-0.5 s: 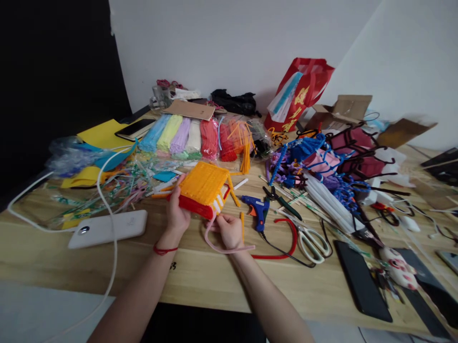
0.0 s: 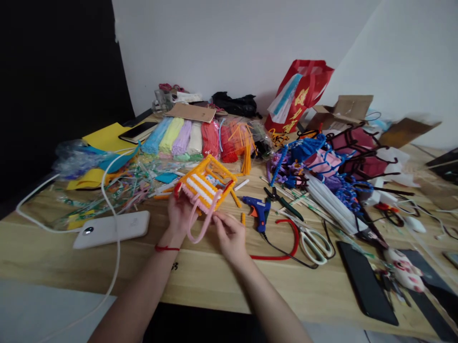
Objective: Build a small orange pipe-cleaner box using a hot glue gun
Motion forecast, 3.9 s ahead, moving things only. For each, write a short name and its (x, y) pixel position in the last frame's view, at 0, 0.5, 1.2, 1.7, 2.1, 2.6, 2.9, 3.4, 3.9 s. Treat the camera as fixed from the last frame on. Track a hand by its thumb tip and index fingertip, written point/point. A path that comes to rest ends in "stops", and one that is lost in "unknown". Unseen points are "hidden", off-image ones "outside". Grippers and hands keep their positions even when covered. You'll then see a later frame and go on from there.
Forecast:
orange pipe-cleaner box with pink handle: (207, 187) (214, 186) (211, 186) (211, 187) (215, 191) (218, 195) stops
right hand: (215, 220)/(208, 217) (214, 218)/(209, 213) (219, 214)/(216, 209) (233, 206)/(244, 199) (231, 208)/(240, 189) (233, 208)/(234, 193) (235, 205)/(232, 195) stops

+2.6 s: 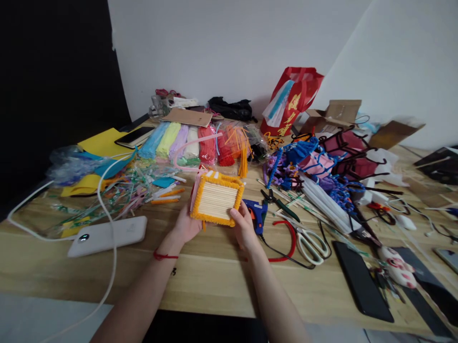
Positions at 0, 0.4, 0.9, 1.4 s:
left hand: (199, 195)/(211, 192) (201, 197)/(208, 198) (201, 198)/(204, 200) (201, 197)/(205, 198)

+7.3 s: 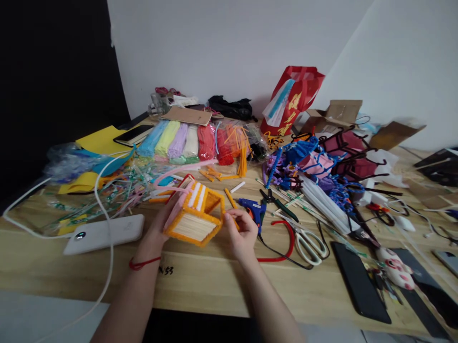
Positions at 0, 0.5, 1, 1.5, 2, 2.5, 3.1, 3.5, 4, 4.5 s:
orange pipe-cleaner box with pink handle: hidden (207, 223) (198, 223) (201, 222) (203, 219) (198, 212) (199, 208) stops
short orange pipe-cleaner piece: (235, 224) (231, 204) (229, 209) (233, 204) (236, 209) (229, 218) (228, 226) (227, 227) (227, 227) (222, 229)
right hand: (227, 215)/(226, 215) (235, 210)/(234, 210) (226, 213)/(225, 214) (237, 208)/(236, 210) (234, 207)/(234, 210) (224, 215)/(222, 215) (219, 225)/(218, 226) (219, 224)/(217, 226) (218, 223)/(216, 227) (217, 228)/(212, 229)

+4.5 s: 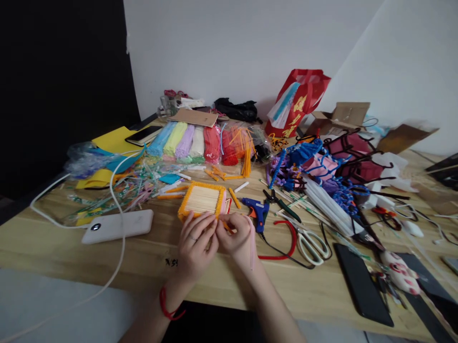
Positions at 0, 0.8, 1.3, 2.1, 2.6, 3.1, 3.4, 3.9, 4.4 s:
short orange pipe-cleaner piece: (225, 225) (214, 220) (216, 219) (215, 222) (218, 220) (233, 235) (235, 243) (223, 223) (218, 220)
left hand: (213, 233)/(221, 227) (208, 222)/(217, 219) (213, 220)/(216, 222) (212, 221)/(216, 219) (212, 220)/(219, 216) (219, 230)/(220, 233) (219, 237)/(219, 243) (210, 224)/(214, 226) (212, 220)/(216, 218)
right hand: (221, 223)/(216, 225) (220, 224)/(215, 223) (221, 222)/(217, 226) (220, 222)/(217, 224) (225, 224)/(220, 226) (225, 232)/(225, 236) (222, 239)/(222, 241) (223, 225)/(222, 228) (223, 222)/(219, 222)

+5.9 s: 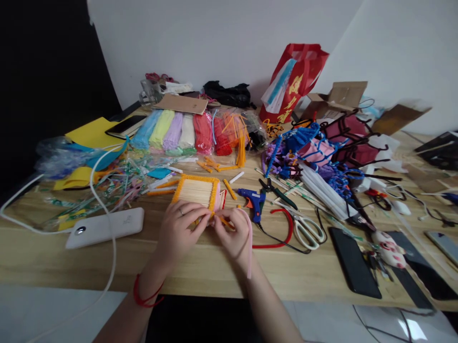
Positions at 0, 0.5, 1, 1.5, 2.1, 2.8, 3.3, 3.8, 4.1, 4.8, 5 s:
blue hot glue gun: (254, 199) (254, 199) (254, 199) (254, 199) (263, 196) (252, 207) (248, 209) stops
short orange pipe-cleaner piece: (213, 215) (216, 218) (215, 226) (191, 204) (188, 215) (198, 215) (206, 212) stops
left hand: (207, 215)/(211, 214) (207, 214)/(211, 212) (212, 234)/(215, 232) (191, 208)/(198, 208) (185, 217)/(191, 214) (194, 220)/(200, 218) (201, 217)/(208, 229) (204, 216)/(208, 229) stops
right hand: (217, 217)/(214, 220) (218, 221)/(217, 225) (212, 242)/(206, 242) (263, 216)/(266, 218) (260, 206)/(264, 204) (243, 221)/(257, 223) (240, 222)/(253, 227) (240, 223)/(251, 229) (241, 223)/(250, 228) (244, 225)/(248, 218) (245, 225)/(247, 223)

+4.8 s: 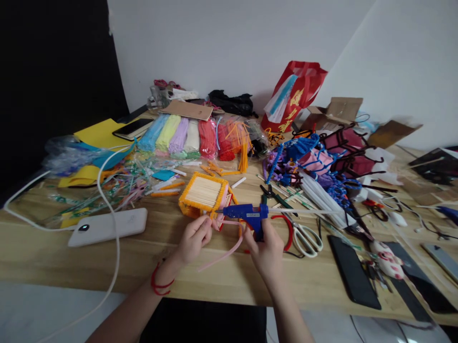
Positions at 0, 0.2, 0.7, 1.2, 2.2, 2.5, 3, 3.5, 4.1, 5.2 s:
blue hot glue gun: (249, 215) (250, 215) (250, 215) (250, 215) (255, 205) stops
short orange pipe-cleaner piece: (212, 214) (212, 214) (212, 215) (212, 214) (210, 215) (211, 216) (212, 217) (207, 214) (215, 227) (221, 229)
left hand: (210, 219)/(215, 231) (211, 219)/(214, 231) (210, 219)/(214, 231) (210, 219)/(214, 231) (209, 220)/(213, 232) (211, 223)/(211, 237) (210, 223)/(211, 238) (207, 221)/(211, 232) (219, 231)/(221, 229) (221, 239)/(219, 253)
right hand: (247, 228)/(251, 222) (248, 229)/(250, 227) (250, 229)/(251, 231) (251, 229)/(252, 231) (257, 213)/(267, 209) (223, 224)/(222, 218) (226, 222)/(222, 226) (266, 220)/(263, 213) (228, 228)/(223, 224) (224, 221)/(221, 227)

